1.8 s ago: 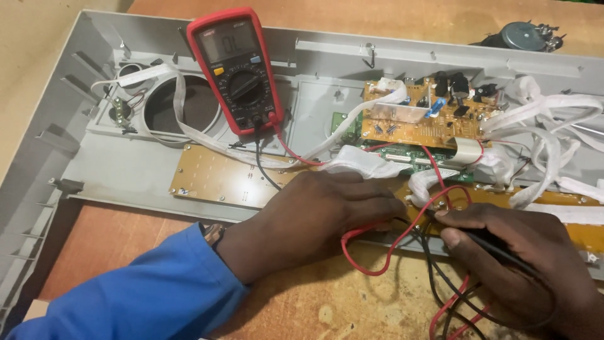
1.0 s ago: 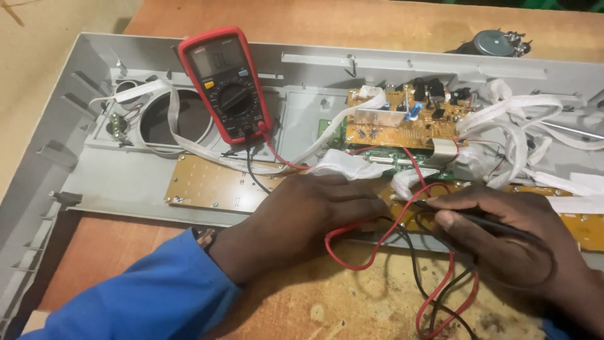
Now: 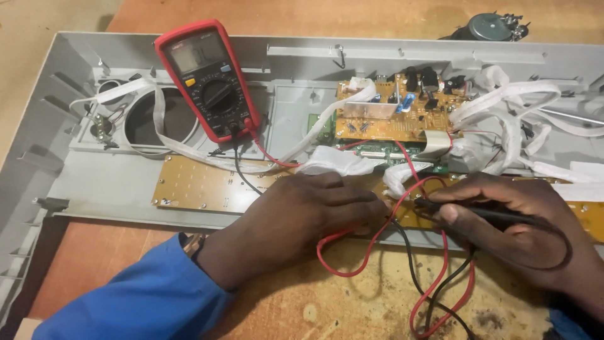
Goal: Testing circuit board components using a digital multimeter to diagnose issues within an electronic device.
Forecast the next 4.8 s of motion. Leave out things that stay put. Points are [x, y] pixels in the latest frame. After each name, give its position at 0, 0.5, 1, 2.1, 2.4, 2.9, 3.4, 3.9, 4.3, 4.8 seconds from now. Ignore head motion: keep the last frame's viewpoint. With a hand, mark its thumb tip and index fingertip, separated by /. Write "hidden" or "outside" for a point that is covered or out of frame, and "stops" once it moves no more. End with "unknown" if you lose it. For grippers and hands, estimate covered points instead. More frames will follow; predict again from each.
red multimeter test probe: [345, 231] [346, 229] [350, 225] [352, 225] [352, 224] [354, 239] [387, 250] [387, 255] [382, 253] [382, 252]
black multimeter test probe: [472, 212] [473, 211] [469, 214] [469, 215] [468, 215] [486, 213] [521, 238] [492, 233] stops
left hand: [369, 240]/[386, 217] [367, 238]/[388, 211] [371, 238]/[387, 212] [371, 237]/[390, 210] [373, 240]/[392, 212] [399, 255]/[400, 228] [410, 264]/[419, 227] [407, 235]/[419, 217] [397, 229]/[412, 216] [397, 231]/[414, 217]
right hand: [443, 210]/[429, 206] [442, 212]/[422, 203] [445, 215]/[427, 208] [447, 215]/[427, 206] [444, 214]/[426, 208] [467, 219]/[445, 204] [485, 237]/[467, 224] [473, 237]/[456, 216] [471, 236]/[453, 214] [472, 237]/[450, 219]

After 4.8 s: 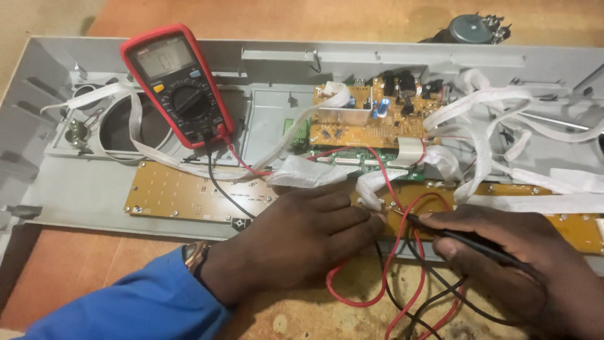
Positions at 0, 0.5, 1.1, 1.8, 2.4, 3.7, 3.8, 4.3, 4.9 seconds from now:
red multimeter test probe: [345, 261] [346, 260] [346, 259] [350, 260] [355, 258] [355, 254] [357, 254] [357, 253] [359, 247]
black multimeter test probe: [461, 239] [460, 237] [461, 236] [494, 213] [483, 233] [484, 232] [492, 229] [487, 233] [487, 231]
left hand: [361, 239]/[380, 224] [364, 243]/[382, 223] [362, 245]/[382, 221] [374, 242]/[395, 224] [378, 244]/[396, 225] [375, 247]/[395, 220] [371, 250]/[394, 221] [374, 246]/[393, 220] [375, 246]/[390, 219]
right hand: [444, 245]/[425, 225] [442, 243]/[424, 226] [441, 243]/[424, 226] [465, 211]/[449, 193] [460, 230]/[449, 215] [460, 231]/[441, 218] [464, 230]/[446, 216] [466, 235]/[449, 220] [466, 235]/[452, 219]

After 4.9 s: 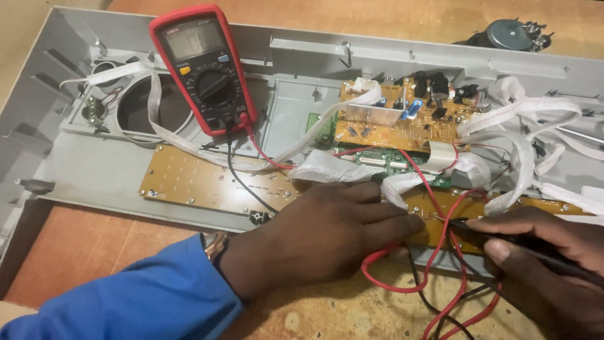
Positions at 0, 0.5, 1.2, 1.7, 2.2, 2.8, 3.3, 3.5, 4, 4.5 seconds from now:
red multimeter test probe: [385, 251] [386, 251] [395, 265] [412, 270] [433, 228] [542, 230] outside outside [570, 200] outside
black multimeter test probe: [512, 245] [514, 247] [598, 217] outside outside [552, 283] [596, 261] [592, 270] outside outside
left hand: [404, 252]/[420, 224] [403, 251]/[422, 225] [414, 275]/[439, 245] [446, 287]/[456, 254] [450, 240]/[462, 219] [540, 252]/[494, 246] outside outside outside outside
right hand: [489, 246]/[474, 229] [488, 249]/[469, 232] outside/[576, 193] [592, 221]/[578, 175] outside [529, 305]/[519, 266] [559, 264]/[565, 250] [554, 263]/[556, 246] outside outside

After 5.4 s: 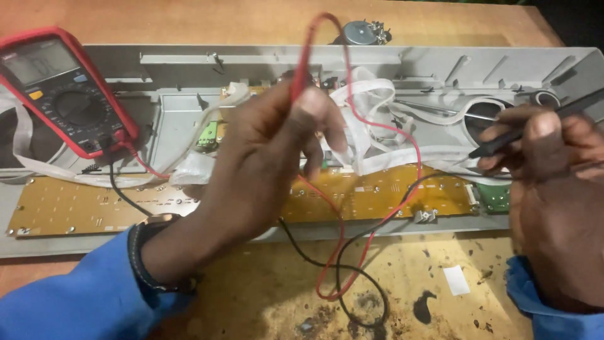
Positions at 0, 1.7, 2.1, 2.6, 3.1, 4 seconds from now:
red multimeter test probe: [298, 90] [46, 173] [89, 224] [119, 230] stops
black multimeter test probe: [524, 130] hidden [317, 174] [259, 199] [253, 207] [268, 189]
left hand: [317, 99]/[333, 132] outside/[113, 132] [116, 224]/[121, 206] [130, 240]/[152, 212] [130, 246]/[154, 211] [133, 225]/[149, 208]
right hand: [541, 118]/[500, 126] [485, 125]/[468, 130] [274, 179]/[275, 143] [225, 204]/[228, 191] [225, 211]/[224, 196] [236, 197]/[238, 192]

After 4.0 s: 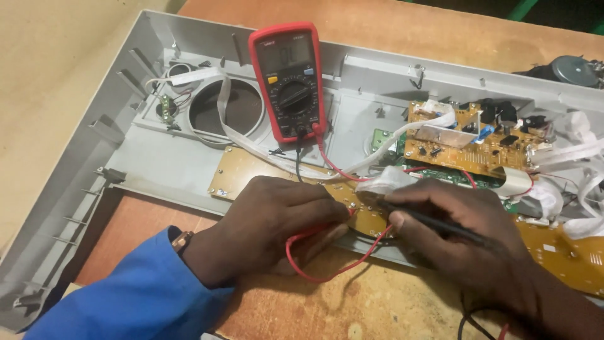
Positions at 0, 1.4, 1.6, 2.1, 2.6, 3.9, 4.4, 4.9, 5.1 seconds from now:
red multimeter test probe: [321, 228] [317, 212] [324, 223] [347, 214] [362, 235] [441, 248] [416, 231] stops
black multimeter test probe: [429, 220] [416, 220] [420, 208] [421, 205] [413, 227] [342, 210] stops
left hand: [341, 234]/[347, 218] [340, 215]/[338, 211] [347, 243]/[349, 208] [350, 221]/[355, 210] [365, 263]/[365, 245] [343, 232]/[347, 215] [341, 236]/[348, 223] [340, 235]/[348, 227] [346, 239]/[346, 227]
right hand: [396, 220]/[386, 211] [386, 219]/[382, 203] [393, 212]/[382, 197] [400, 205]/[400, 194] [403, 237]/[382, 202] [420, 236]/[417, 216] [385, 228]/[384, 208] [385, 230]/[381, 217] [384, 231]/[381, 217]

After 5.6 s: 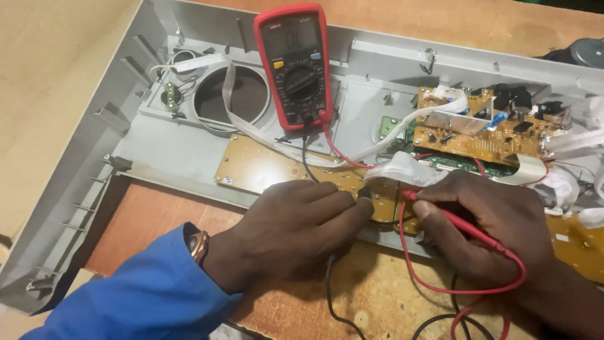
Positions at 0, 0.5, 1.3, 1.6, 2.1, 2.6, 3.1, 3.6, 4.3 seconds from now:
red multimeter test probe: [453, 219] [442, 221] [440, 222] [435, 223] [400, 210] [396, 213] [377, 205] stops
black multimeter test probe: [363, 197] [368, 199] [371, 199] [343, 200] [338, 188] [339, 189] [322, 180] [319, 184] [307, 185]
left hand: [349, 222]/[366, 208] [359, 220]/[369, 217] [362, 227]/[373, 220] [353, 221]/[346, 217] [342, 205]/[334, 216] [330, 228]/[334, 227] [325, 208]/[326, 198] [314, 216]/[314, 219] [315, 209]/[300, 218]
right hand: [425, 205]/[420, 212] [411, 204]/[409, 208] [406, 210]/[407, 211] [407, 213]/[401, 208] [386, 208]/[367, 186] [381, 215]/[370, 199] [360, 205]/[354, 198] [356, 204]/[350, 197] [365, 206]/[356, 191]

